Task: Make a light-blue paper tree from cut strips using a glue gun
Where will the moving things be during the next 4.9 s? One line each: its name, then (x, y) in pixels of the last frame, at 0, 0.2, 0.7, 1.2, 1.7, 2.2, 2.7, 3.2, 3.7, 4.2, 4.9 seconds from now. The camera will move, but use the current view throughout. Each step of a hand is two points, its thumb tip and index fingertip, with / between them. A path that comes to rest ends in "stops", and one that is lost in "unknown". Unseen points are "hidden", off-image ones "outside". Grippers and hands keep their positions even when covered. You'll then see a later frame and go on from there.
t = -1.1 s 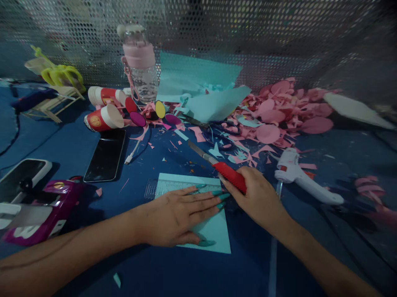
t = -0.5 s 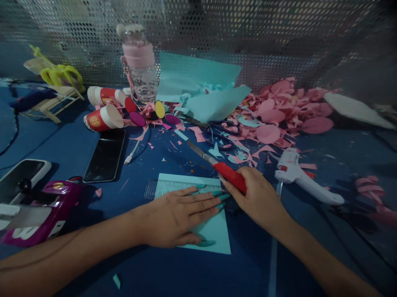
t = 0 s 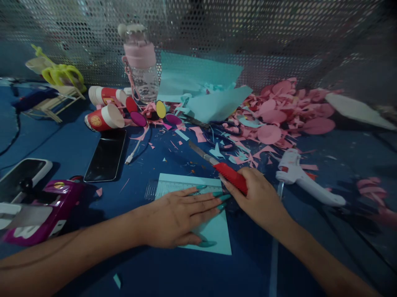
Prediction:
red utility knife: (221, 168) (221, 168) (221, 169) (221, 169) (222, 169) (222, 169) (222, 169) (222, 169) (222, 169) (254, 158) (219, 158)
right hand: (225, 179)/(236, 182) (225, 179)/(236, 183) (225, 179)/(236, 183) (225, 179)/(236, 182) (225, 179)/(236, 182) (225, 179)/(236, 183) (225, 179)/(236, 183) (225, 180)/(236, 183) (225, 180)/(236, 183) (253, 170)/(251, 160) (210, 173)/(222, 159)

